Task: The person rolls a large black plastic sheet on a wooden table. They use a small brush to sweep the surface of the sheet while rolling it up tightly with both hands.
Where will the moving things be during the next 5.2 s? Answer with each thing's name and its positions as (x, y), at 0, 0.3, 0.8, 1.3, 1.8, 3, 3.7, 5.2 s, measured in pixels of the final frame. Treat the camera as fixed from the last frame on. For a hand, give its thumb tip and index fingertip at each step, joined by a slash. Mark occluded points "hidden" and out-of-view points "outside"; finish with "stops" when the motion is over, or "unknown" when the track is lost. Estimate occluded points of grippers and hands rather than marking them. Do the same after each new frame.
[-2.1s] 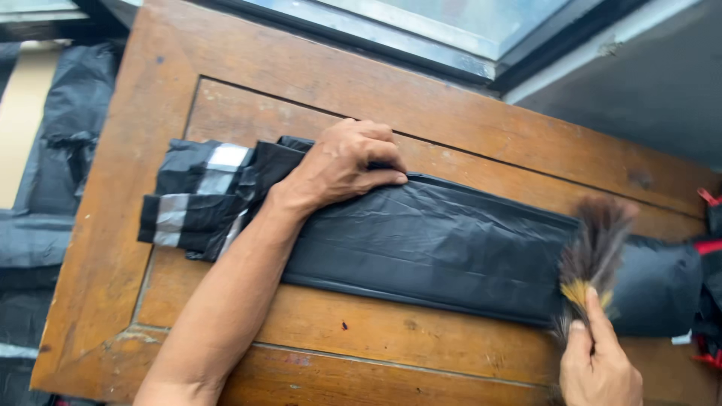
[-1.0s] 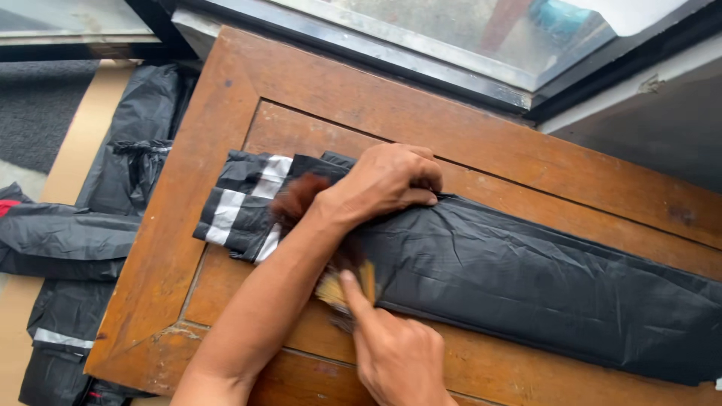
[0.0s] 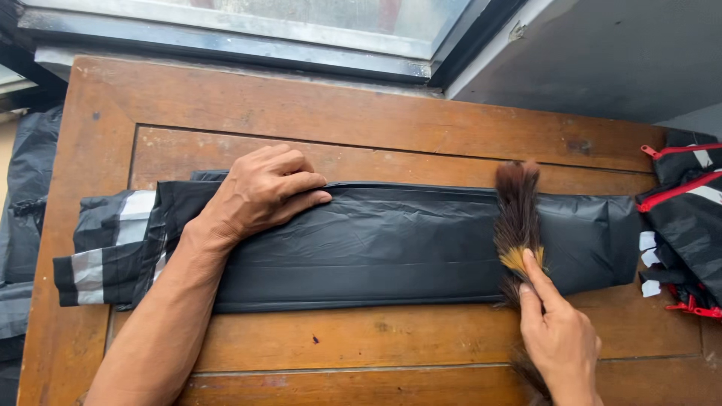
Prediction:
black plastic sheet with reflective stripes: (355, 245) (358, 247) (361, 249) (356, 292) (306, 236) stops
brown feather duster brush: (522, 259) (555, 250) (536, 217) (518, 224) (595, 258) (454, 287) (619, 269) (628, 295)
left hand: (330, 194)/(320, 184) (335, 195)/(325, 181) (338, 230)/(327, 184) (300, 273)/(290, 249) (243, 251)/(269, 240) (436, 298)/(437, 245) (454, 305)/(484, 244) (400, 292)/(376, 193)
right hand: (524, 289)/(529, 253) (568, 282)/(566, 242) (518, 248)/(540, 192) (525, 276)/(541, 254) (628, 276)/(616, 260) (458, 321)/(460, 273) (578, 278)/(609, 250) (526, 212)/(572, 186)

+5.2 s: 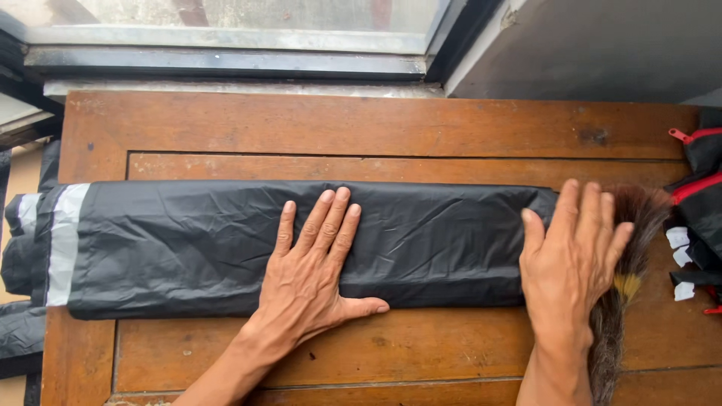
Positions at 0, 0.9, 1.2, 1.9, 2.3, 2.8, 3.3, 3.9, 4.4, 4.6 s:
black plastic sheet with reflective stripes: (291, 248) (371, 233) (372, 241) (344, 233) (341, 228) (367, 230) (316, 241) (325, 238) (303, 244) (304, 247)
left hand: (390, 306)/(357, 206) (363, 297)/(320, 195) (356, 289)/(319, 196) (277, 231)/(234, 162) (275, 229)/(236, 161) (283, 238)/(239, 161) (388, 317)/(385, 216) (391, 316)/(389, 215) (398, 317)/(364, 210) (455, 324)/(439, 213)
right hand: (525, 215)/(575, 184) (420, 248)/(450, 190) (307, 258)/(339, 186) (223, 241)/(261, 165) (259, 231)/(286, 170) (455, 213)/(500, 172) (410, 248)/(447, 194) (462, 249)/(512, 193) (470, 242)/(518, 194) (463, 242)/(513, 197)

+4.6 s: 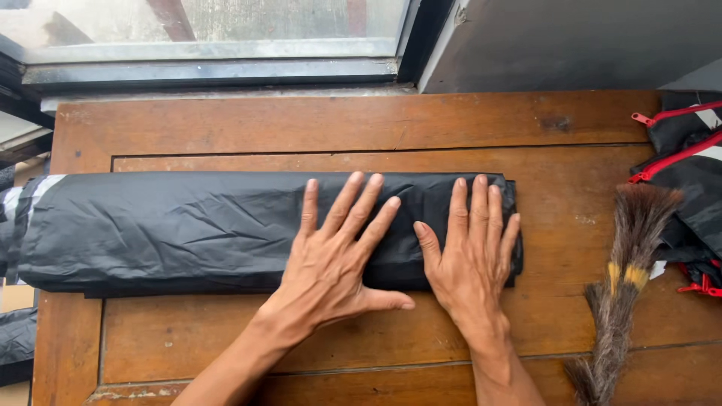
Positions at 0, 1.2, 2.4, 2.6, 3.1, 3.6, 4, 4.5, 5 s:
black plastic sheet with reflective stripes: (265, 235) (265, 229) (276, 230) (272, 239) (282, 276) (293, 282) (290, 275) (284, 274) (280, 314)
left hand: (410, 303)/(389, 197) (410, 294)/(401, 193) (407, 295)/(398, 193) (417, 296)/(390, 201) (378, 275)/(380, 225) (381, 366)/(390, 265) (329, 311)/(350, 281) (310, 284)/(316, 278) (262, 268)/(284, 245)
right hand: (421, 227)/(464, 181) (435, 204)/(469, 162) (430, 203)/(462, 163) (428, 216)/(458, 174) (324, 316)/(350, 244) (449, 306)/(471, 242) (484, 301)/(440, 260) (497, 312)/(441, 265) (507, 280)/(455, 228)

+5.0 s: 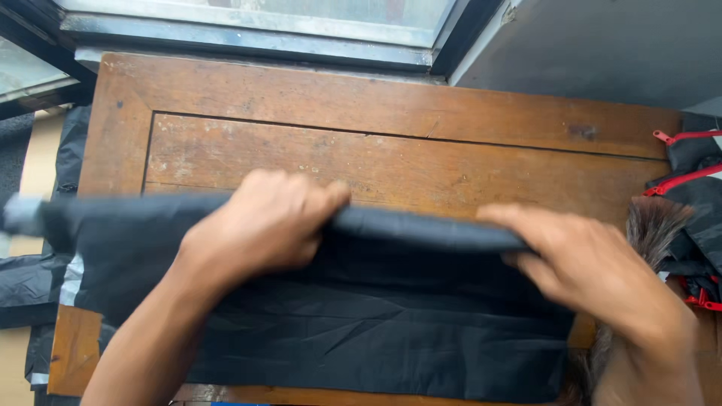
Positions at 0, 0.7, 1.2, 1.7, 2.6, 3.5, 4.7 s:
black plastic sheet with reflective stripes: (316, 276) (331, 261) (326, 258) (319, 258) (327, 260) (323, 245) (322, 237)
left hand: (303, 232)/(325, 213) (366, 222)/(373, 170) (321, 385)/(351, 333) (316, 390)/(344, 330) (142, 346)/(157, 337) (158, 244)/(173, 198) (358, 144)/(354, 147)
right hand: (530, 269)/(487, 216) (432, 234)/(444, 184) (448, 384)/(426, 342) (452, 368)/(447, 371) (542, 379)/(529, 320) (559, 206)/(571, 201) (342, 209)/(360, 153)

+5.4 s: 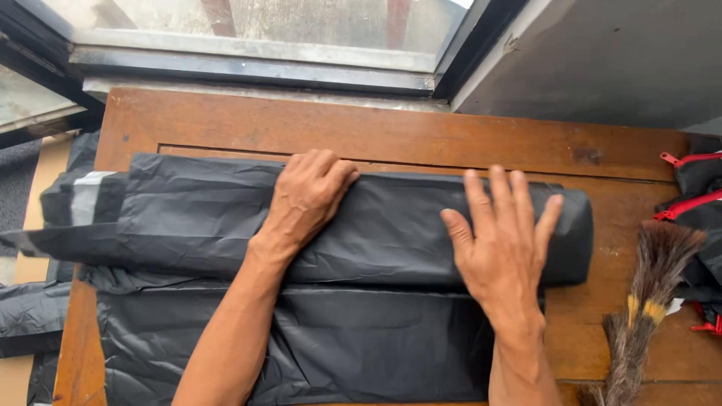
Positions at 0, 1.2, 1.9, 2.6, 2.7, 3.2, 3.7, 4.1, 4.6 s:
black plastic sheet with reflective stripes: (322, 271) (298, 268) (251, 291) (316, 279) (337, 277) (361, 276) (345, 269) (365, 270) (396, 275)
brown feather duster brush: (646, 310) (647, 327) (390, 290) (476, 280) (509, 285) (397, 271) (447, 246) (545, 260) (525, 255)
left hand: (356, 172)/(348, 172) (414, 185)/(421, 175) (344, 206)/(351, 198) (441, 200)/(437, 192) (450, 210)/(449, 191) (368, 184)/(372, 185) (382, 175)/(381, 173) (395, 178)/(399, 175) (383, 205)/(373, 176)
right hand: (444, 216)/(471, 174) (609, 363)/(647, 334) (399, 325)/(391, 284) (470, 312)/(477, 271) (501, 316)/(510, 275) (396, 308)/(399, 265) (442, 280)/(448, 241) (537, 289)/(542, 253) (513, 285)/(523, 247)

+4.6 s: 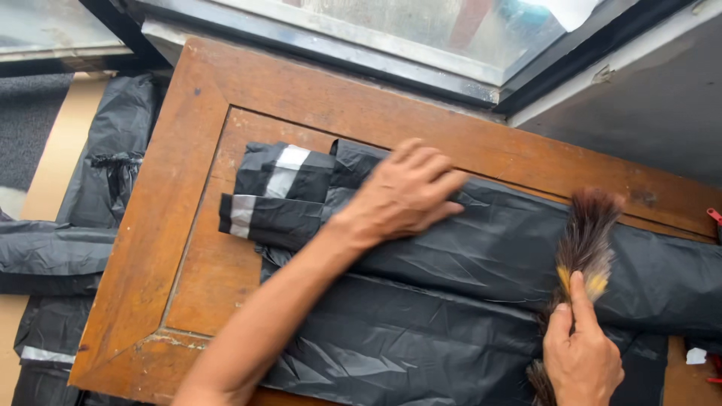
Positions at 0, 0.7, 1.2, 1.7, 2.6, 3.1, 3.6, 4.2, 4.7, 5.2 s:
black plastic sheet with reflective stripes: (468, 282) (453, 270) (463, 276) (479, 276) (510, 278) (502, 288) (490, 284) (489, 285) (496, 281) (438, 248)
brown feather duster brush: (582, 282) (414, 238) (407, 249) (590, 275) (615, 296) (535, 359) (282, 331) (517, 346) (551, 333) (478, 316)
left hand: (462, 209)/(460, 179) (372, 142)/(356, 148) (372, 142)/(362, 149) (379, 145)/(368, 147) (473, 266)/(496, 253) (464, 249)/(475, 236) (433, 250)/(463, 233) (460, 260)/(485, 241) (500, 277)/(525, 260) (473, 271)/(512, 252)
right hand: (565, 309)/(578, 273) (412, 278)/(415, 230) (403, 286)/(407, 245) (569, 301)/(586, 269) (589, 319)/(613, 289) (539, 386)/(536, 355) (331, 375)/(311, 345) (507, 376)/(515, 337) (547, 358)/(552, 322) (474, 346)/(484, 306)

